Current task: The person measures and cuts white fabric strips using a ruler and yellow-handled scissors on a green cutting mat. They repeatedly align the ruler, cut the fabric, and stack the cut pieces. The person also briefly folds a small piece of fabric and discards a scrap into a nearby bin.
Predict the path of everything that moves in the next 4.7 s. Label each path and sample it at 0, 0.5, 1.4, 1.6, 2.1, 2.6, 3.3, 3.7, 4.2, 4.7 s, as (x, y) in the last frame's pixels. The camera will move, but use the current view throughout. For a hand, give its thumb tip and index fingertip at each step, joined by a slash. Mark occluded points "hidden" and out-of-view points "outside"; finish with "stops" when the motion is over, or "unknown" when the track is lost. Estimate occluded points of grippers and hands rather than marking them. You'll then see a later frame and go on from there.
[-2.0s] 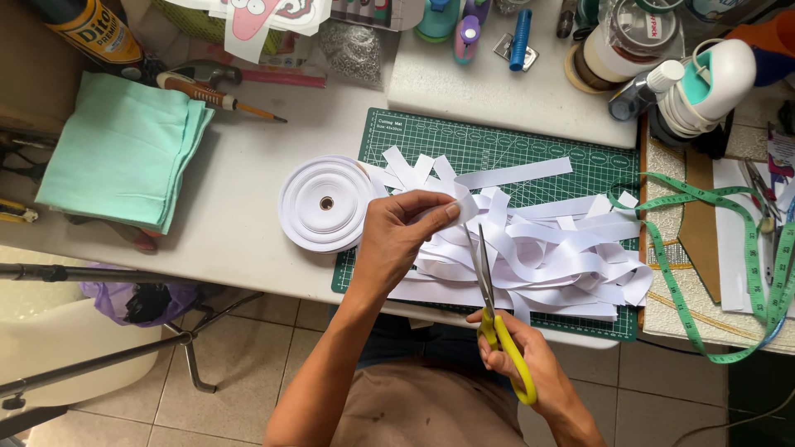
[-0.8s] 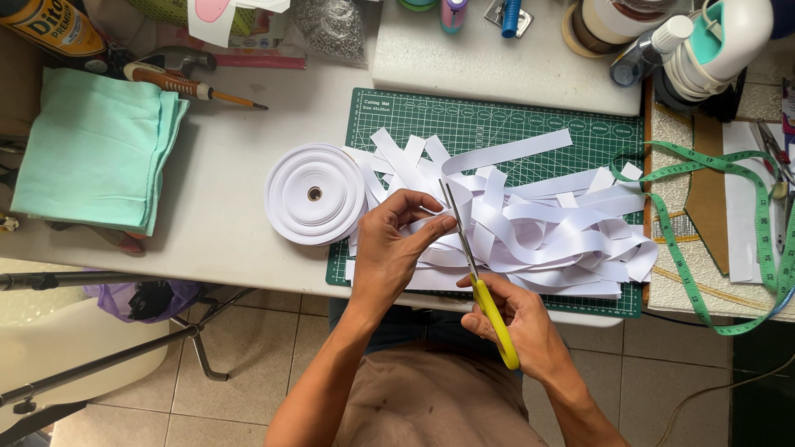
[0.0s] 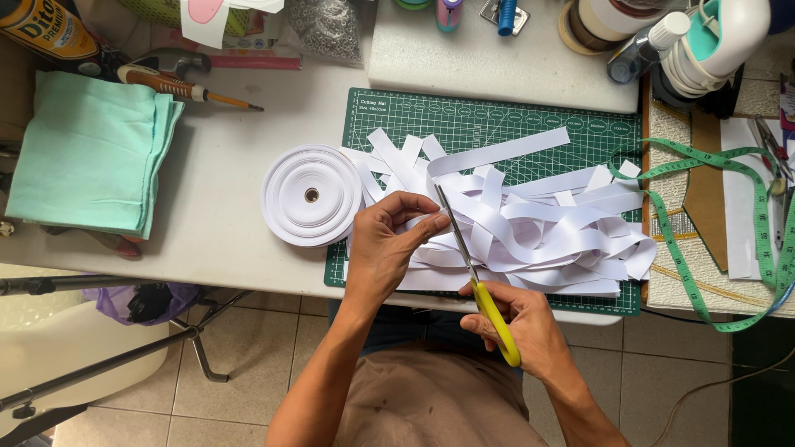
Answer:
yellow-handled scissors: (478, 288) (631, 269) (736, 248) (759, 243) stops
white ribbon strip: (489, 154) (487, 155) (487, 155) (480, 159) (458, 167) (509, 233) hidden hidden hidden hidden
white ribbon strip: hidden hidden hidden hidden hidden hidden (501, 185) (526, 154) (524, 155) (557, 180)
small piece of beige tape: hidden hidden hidden hidden hidden hidden hidden (394, 161) (391, 157) (411, 177)
left hand: (444, 220)/(440, 211) (384, 192)/(385, 185) (350, 189)/(352, 184) (352, 191)/(354, 186) (347, 186)/(350, 177) (377, 164)/(378, 153) (474, 203)/(470, 175) (394, 159)/(385, 163) (384, 164)/(383, 160) (390, 187)/(386, 180)
right hand: (460, 324)/(459, 296) (604, 266)/(627, 254) (687, 203)/(694, 190) (543, 168)/(537, 141) (528, 175)/(527, 162) (567, 251)/(558, 233) (550, 179)/(550, 167) (647, 150)/(649, 144) (645, 152)/(643, 147) (685, 180)/(687, 181)

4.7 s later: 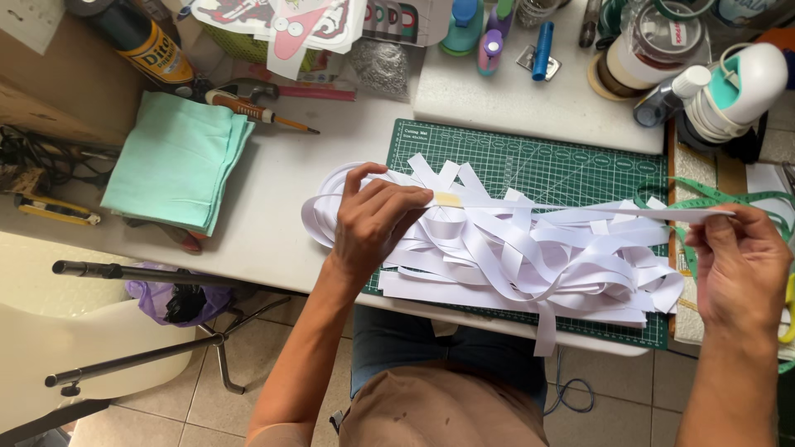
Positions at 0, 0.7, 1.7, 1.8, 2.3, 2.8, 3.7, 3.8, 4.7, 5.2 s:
white ribbon strip: (584, 210) (565, 213) (568, 215) (567, 215) (530, 194) (522, 157) (529, 157) (529, 157) (532, 158) (537, 146)
small piece of beige tape: (447, 200) (425, 201) (428, 204) (426, 204) (411, 175) (431, 146) (440, 147) (439, 146) (440, 146) (455, 123)
left hand: (430, 205)/(427, 199) (410, 205)/(407, 197) (412, 209)/(403, 204) (411, 208)/(402, 203) (410, 181)/(405, 172) (423, 147)/(413, 139) (432, 147)/(421, 143) (430, 147)/(419, 140) (425, 148)/(414, 139) (449, 124)/(444, 118)
right hand: (711, 219)/(713, 221) (701, 232)/(698, 228) (706, 232)/(704, 229) (709, 234)/(703, 230) (643, 215)/(638, 210) (614, 173)/(628, 155) (600, 197)/(615, 173) (601, 196)/(611, 172) (602, 192)/(608, 173) (603, 177)/(608, 163)

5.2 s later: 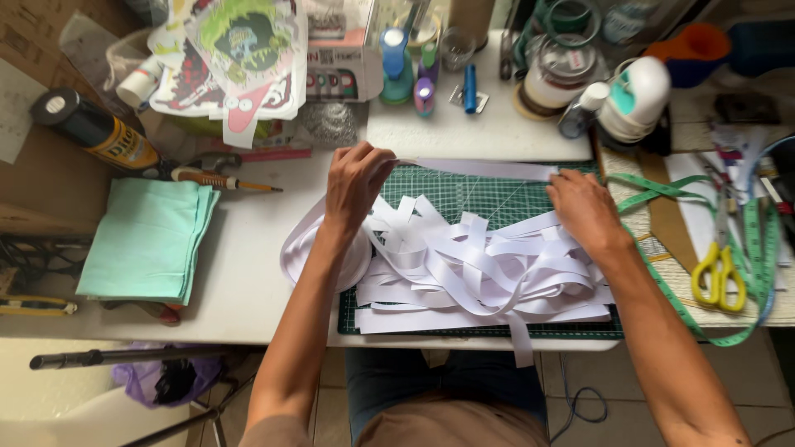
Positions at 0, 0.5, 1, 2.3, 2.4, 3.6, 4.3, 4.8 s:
white ribbon strip: (482, 169) (473, 252) (485, 287) (471, 284) (470, 284) (474, 284) (474, 287) (480, 280)
small piece of beige tape: (405, 161) (441, 225) (467, 258) (453, 259) (452, 259) (458, 258) (466, 266) (465, 263)
left hand: (398, 164)/(392, 159) (428, 223)/(418, 220) (427, 270)/(436, 246) (442, 254)/(458, 248) (441, 252)/(460, 248) (447, 257)/(465, 255) (458, 266)/(467, 267) (457, 273)/(471, 250)
right hand: (548, 187)/(550, 173) (456, 236)/(444, 200) (480, 270)/(474, 237) (460, 269)/(465, 250) (461, 269)/(465, 250) (466, 269)/(471, 252) (467, 272)/(477, 262) (471, 263)/(471, 242)

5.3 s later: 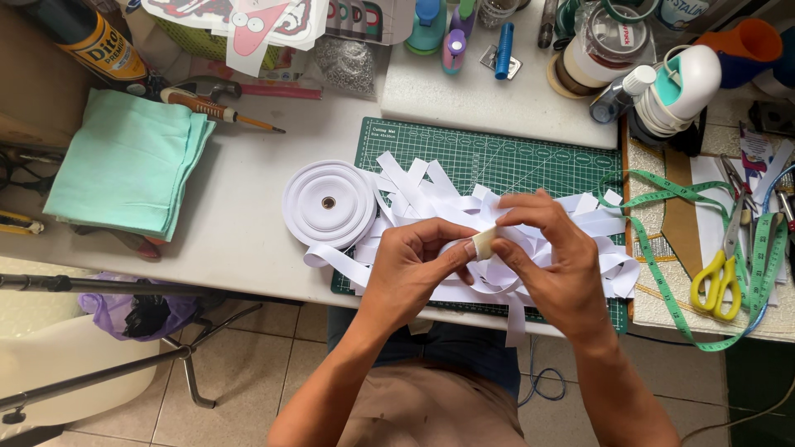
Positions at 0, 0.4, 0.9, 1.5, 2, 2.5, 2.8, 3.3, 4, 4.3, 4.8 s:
white ribbon strip: (496, 263) (491, 261) (493, 268) (487, 259) (524, 244) (514, 252) (492, 265) (529, 262) (549, 251) (512, 279) (522, 250)
small piece of beige tape: (484, 242) (483, 232) (489, 250) (481, 238) (450, 223) (478, 225) (478, 231) (478, 241) (512, 205) (483, 229) (455, 222)
left hand: (475, 248)/(482, 236) (476, 246)/(478, 233) (481, 256)/(483, 251) (479, 251)/(476, 244) (432, 224)/(444, 233) (465, 236)/(472, 226) (467, 248)/(470, 231) (460, 254)/(472, 242) (471, 281)/(453, 271) (448, 241)/(472, 245) (428, 219)/(450, 229)
right hand: (492, 249)/(503, 223) (477, 258)/(491, 235) (496, 253)/(493, 249) (490, 252)/(493, 247) (568, 231)/(548, 234) (526, 219)/(534, 216) (480, 246)/(485, 223) (493, 251)/(491, 243) (513, 222)/(520, 221) (477, 251)/(489, 244) (532, 230)/(492, 217)

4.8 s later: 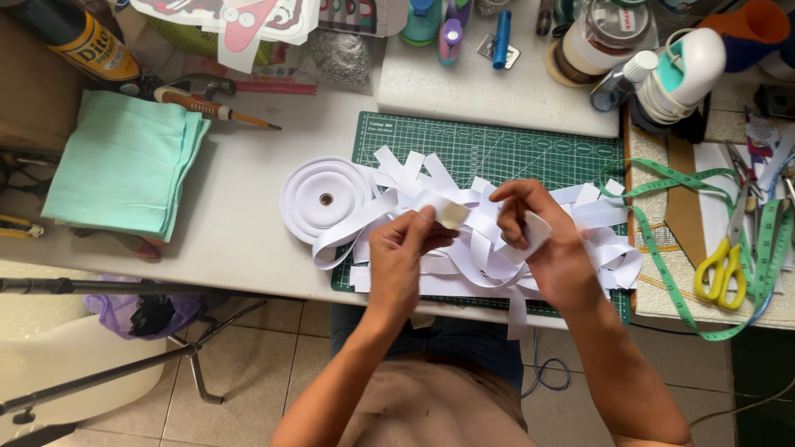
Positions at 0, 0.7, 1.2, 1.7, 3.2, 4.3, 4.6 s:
white ribbon strip: (522, 242) (483, 248) (473, 255) stops
small piece of beige tape: (453, 215) (484, 211) (474, 215) (472, 233) (460, 218) (465, 215) (467, 217)
left hand: (427, 213)/(449, 223) (466, 220)/(468, 211) (459, 230)/(469, 228) (463, 234)/(466, 230) (441, 216)/(455, 221) (452, 224)/(462, 217) (453, 223)/(463, 215)
right hand: (532, 222)/(491, 210) (494, 202)/(492, 196) (469, 241)/(483, 226) (479, 239)/(480, 231) (520, 208)/(503, 219) (482, 223)/(475, 206) (478, 220)/(479, 207)

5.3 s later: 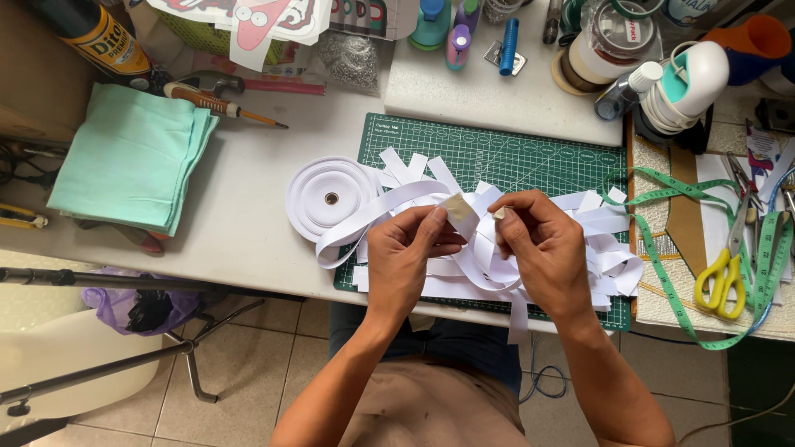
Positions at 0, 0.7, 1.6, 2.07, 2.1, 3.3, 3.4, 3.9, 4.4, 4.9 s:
white ribbon strip: (475, 251) (475, 258) (479, 262) (486, 245) (485, 242) (131, 182) (201, 174) (267, 203) (256, 203) (256, 203)
small piece of beige tape: (457, 207) (467, 216) (478, 232) (505, 218) (515, 209) (489, 237) (474, 244) (466, 253) (458, 262) (484, 253)
left hand: (439, 214)/(455, 213) (456, 226)/(463, 219) (468, 236)/(474, 227) (451, 214)/(464, 214) (446, 211)/(461, 211) (129, 80)/(148, 79) (218, 76)/(224, 76) (248, 109)/(251, 109) (437, 282)/(436, 267) (469, 270)/(468, 247)
right hand: (502, 217)/(493, 212) (473, 233)/(478, 215) (489, 230)/(484, 226) (526, 209)/(515, 211) (533, 206)/(522, 208) (491, 236)/(475, 243) (478, 243)/(464, 243) (487, 272)/(478, 281) (464, 269)/(460, 261) (474, 255)/(506, 228)

